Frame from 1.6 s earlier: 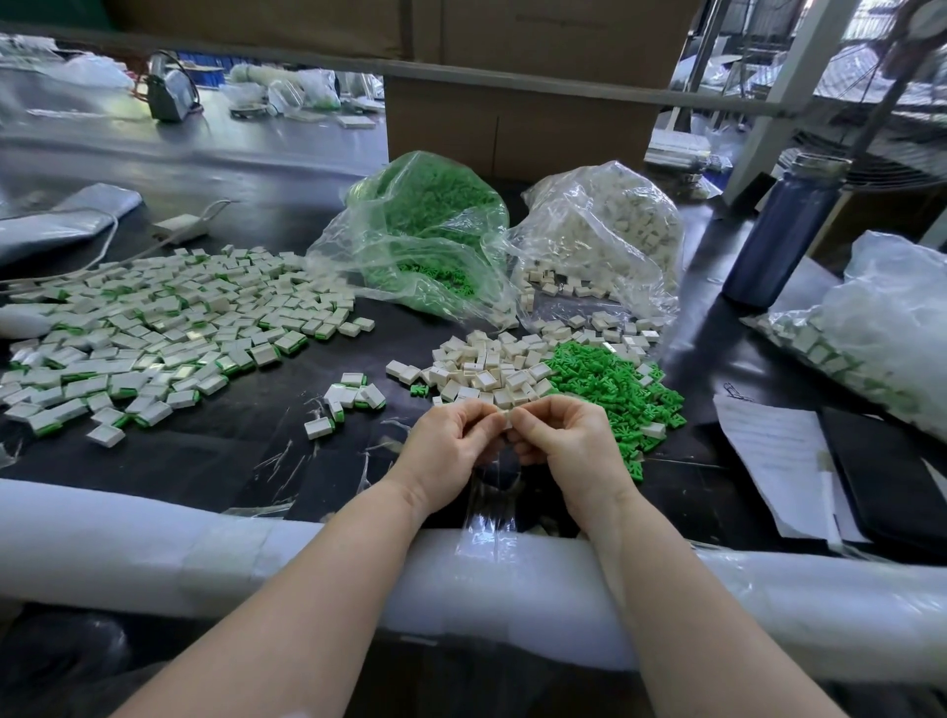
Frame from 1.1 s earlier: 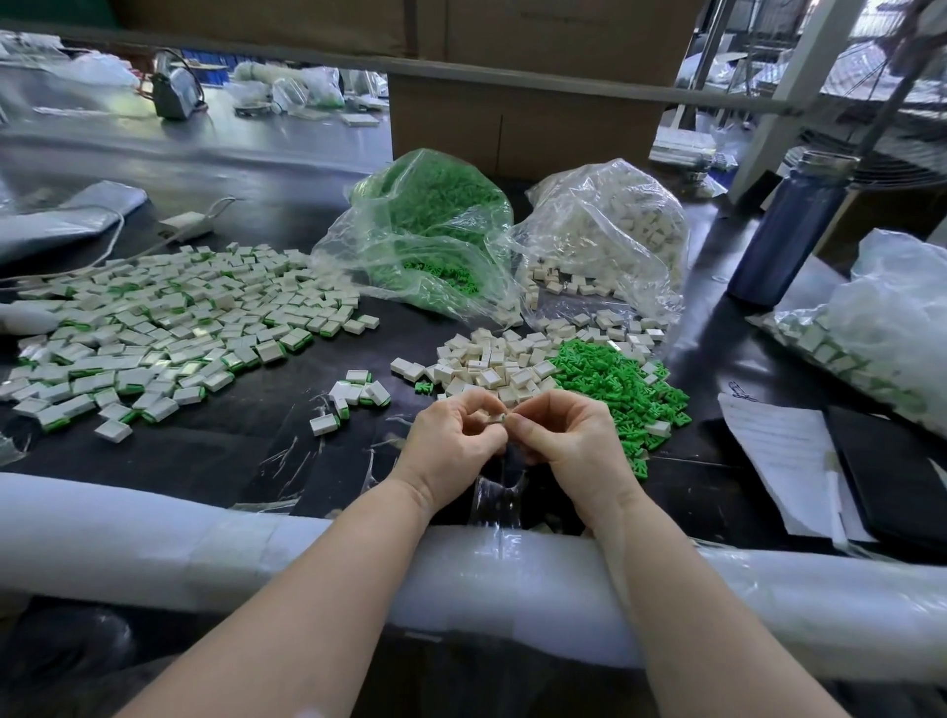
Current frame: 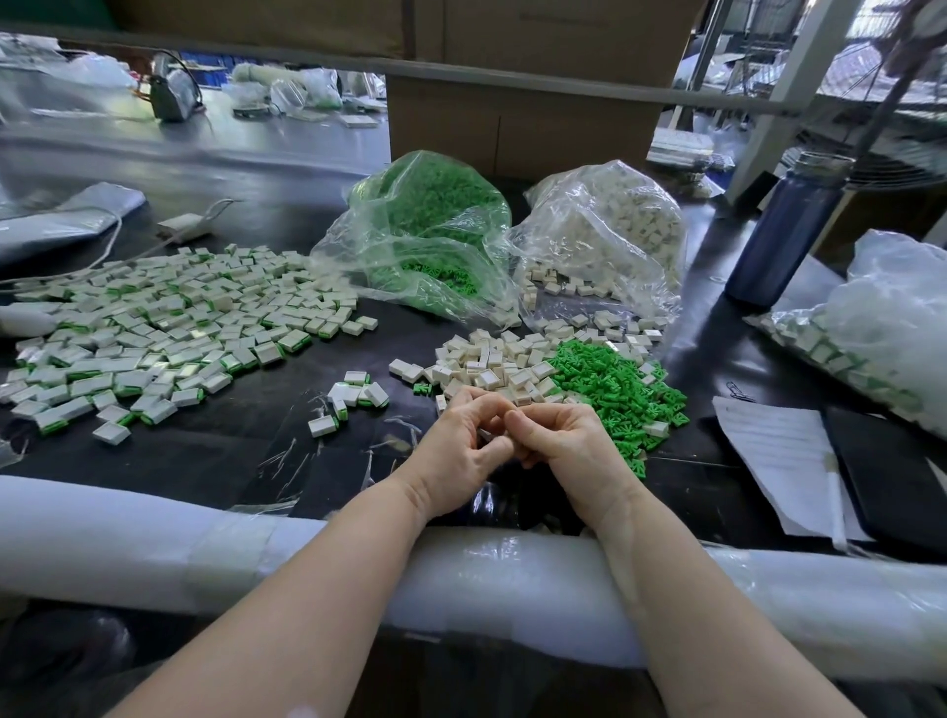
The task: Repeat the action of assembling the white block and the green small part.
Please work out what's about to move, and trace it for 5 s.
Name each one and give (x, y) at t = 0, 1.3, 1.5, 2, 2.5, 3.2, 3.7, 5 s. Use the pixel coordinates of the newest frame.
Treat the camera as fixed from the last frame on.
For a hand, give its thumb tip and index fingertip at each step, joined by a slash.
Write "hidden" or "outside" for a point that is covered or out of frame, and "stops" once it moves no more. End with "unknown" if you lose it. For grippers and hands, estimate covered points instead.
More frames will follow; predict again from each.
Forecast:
left hand: (508, 438)/(526, 428) (509, 436)/(527, 428) (509, 439)/(525, 431) (514, 442)/(528, 433) (516, 442)/(527, 432) (512, 418)/(519, 409) (504, 414)/(510, 403) (516, 434)/(506, 421)
right hand: (500, 416)/(487, 428) (498, 414)/(488, 428) (499, 418)/(489, 430) (501, 421)/(492, 430) (499, 421)/(492, 431) (519, 392)/(494, 410) (501, 419)/(496, 413) (507, 417)/(497, 420)

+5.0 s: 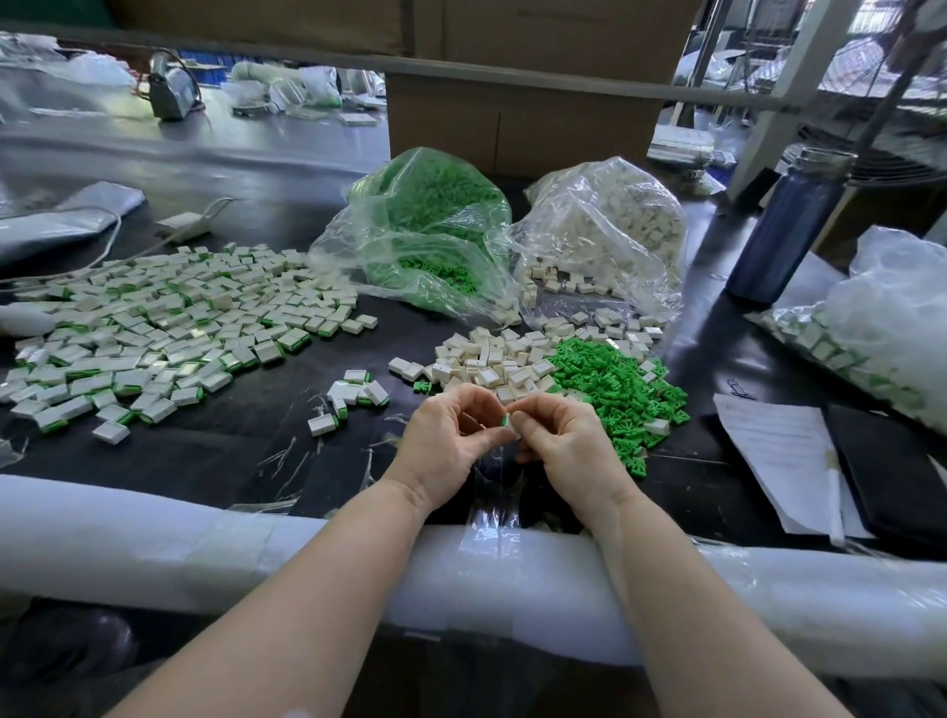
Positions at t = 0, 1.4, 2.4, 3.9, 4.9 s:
white plastic block: (502, 422) (501, 413) (510, 419) hidden (387, 392)
small green plastic insert: (506, 420) (501, 413) hidden hidden (389, 402)
small green plastic insert: hidden hidden hidden (585, 436) (571, 395)
left hand: (516, 433)/(506, 419) (511, 420)/(499, 409) (508, 414)/(505, 405) (451, 406)/(446, 394) (501, 417)/(498, 403)
right hand: (507, 415)/(497, 418) (507, 412)/(500, 402) (510, 393)/(504, 425) (602, 427)/(591, 413) (572, 390)/(569, 382)

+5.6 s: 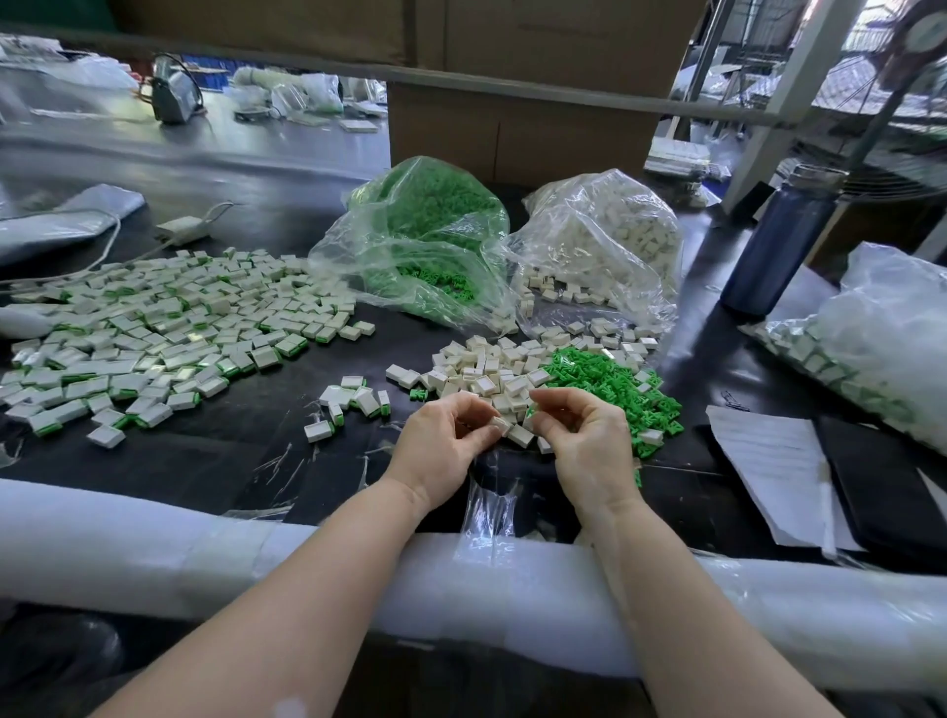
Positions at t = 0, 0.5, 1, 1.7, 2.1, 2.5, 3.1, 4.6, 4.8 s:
white plastic block: (499, 423) (526, 421) (522, 427) (519, 425) (519, 438) (515, 435) (514, 420) (520, 431) (512, 434)
small green plastic insert: (533, 407) (537, 405) (533, 412) (526, 421) (526, 438) (526, 429) (527, 416) hidden (516, 434)
left hand: (504, 424)/(500, 416) (528, 424)/(525, 413) (527, 428)/(526, 421) (520, 426)/(524, 416) (518, 432)/(529, 430) (528, 440)/(537, 426) (520, 419)/(524, 405) (529, 431)/(536, 425) (524, 434)/(531, 430)
right hand: (529, 414)/(525, 395) (544, 405)/(528, 392) (537, 413)/(525, 401) (526, 419)/(527, 420) (524, 432)/(535, 422) (524, 425)/(535, 423) (603, 398)/(581, 429) (518, 425)/(524, 431) (514, 428)/(515, 434)

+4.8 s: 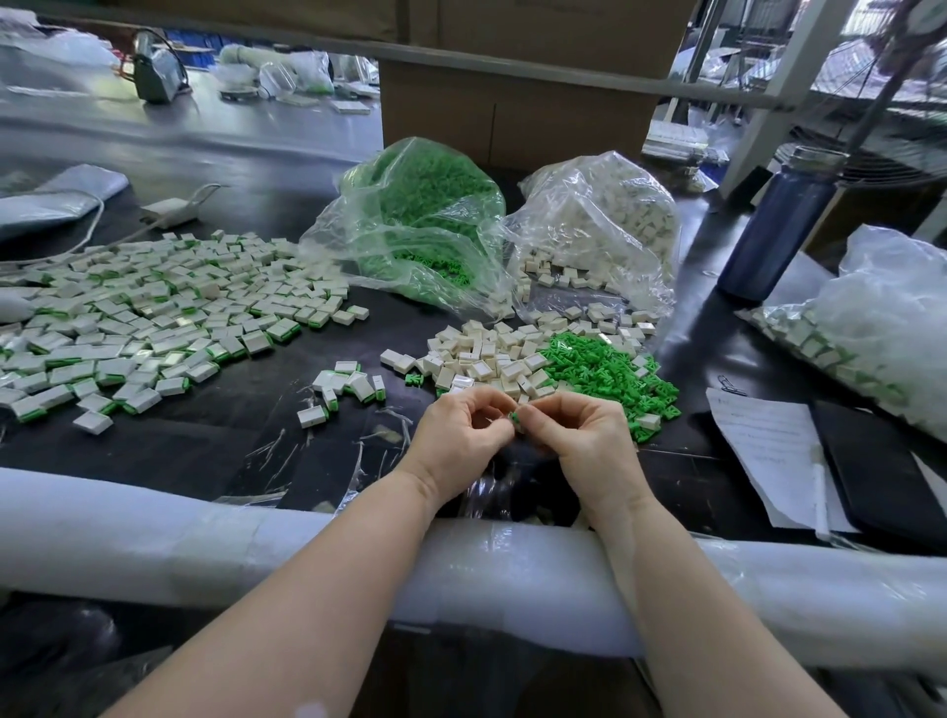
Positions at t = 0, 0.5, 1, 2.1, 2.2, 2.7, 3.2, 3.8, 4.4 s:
right hand: (512, 412)/(513, 419) (515, 396)/(496, 414) (510, 409)/(499, 422) (512, 408)/(500, 428) (512, 407)/(503, 431) (513, 409)/(503, 432) (513, 411)/(503, 433) (521, 391)/(501, 423) (523, 407)/(525, 407)

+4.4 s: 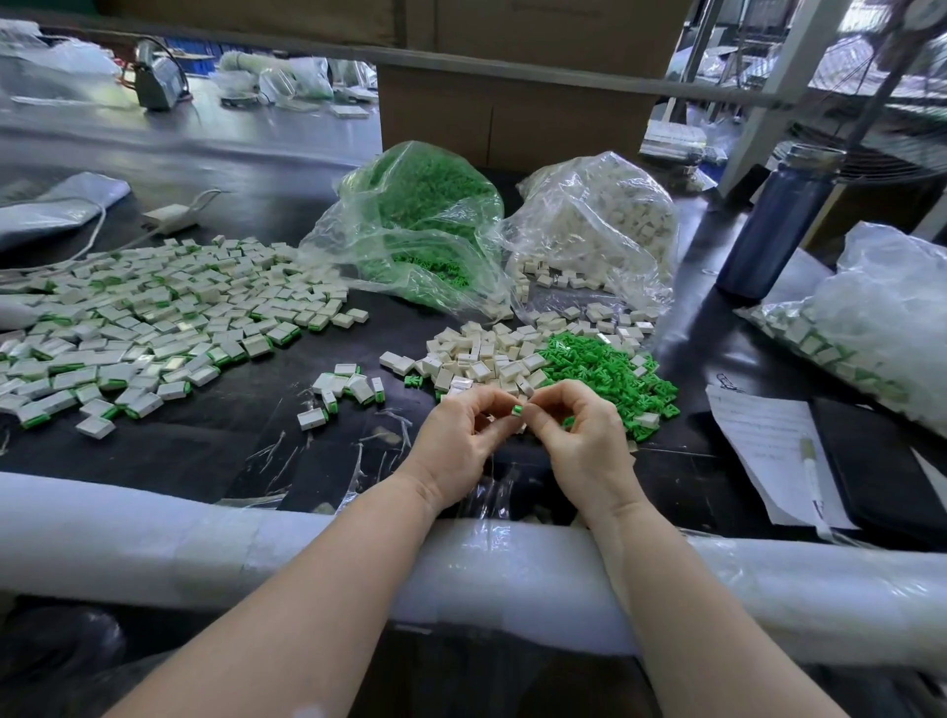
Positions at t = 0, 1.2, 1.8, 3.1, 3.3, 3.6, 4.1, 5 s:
white plastic block: (515, 412) (372, 408) stops
small green plastic insert: (516, 410) hidden (388, 410) stops
white plastic block: hidden (487, 426) (506, 417) (512, 419) (514, 421) (513, 424) (512, 435) (509, 414)
small green plastic insert: hidden (552, 438) (554, 422) (521, 418) (521, 419) (521, 424) (520, 419) (519, 411)
left hand: (525, 414)/(531, 409) (479, 404)/(472, 398) (507, 417)/(506, 404) (514, 420)/(517, 412) (515, 419)/(518, 413) (512, 417)/(523, 411) (510, 432)/(525, 425) (510, 408)/(519, 416)
right hand: (521, 407)/(522, 407) (571, 431)/(552, 427) (554, 413)/(553, 414) (520, 418)/(518, 411) (520, 416)/(517, 411) (518, 419)/(517, 410) (514, 437)/(522, 430) (520, 409)/(520, 412)

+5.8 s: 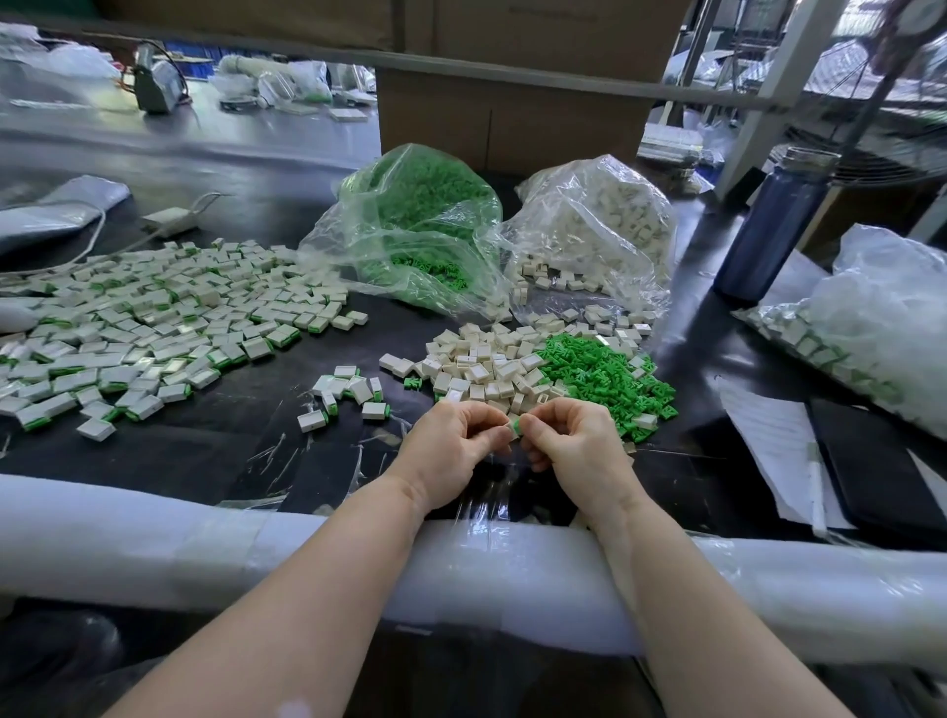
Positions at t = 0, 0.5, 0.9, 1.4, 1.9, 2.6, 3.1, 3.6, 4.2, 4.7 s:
right hand: (517, 417)/(518, 432) (512, 417)/(515, 428) (510, 413)/(509, 419) (501, 408)/(489, 421) (500, 416)/(493, 421) (503, 417)/(493, 429) stops

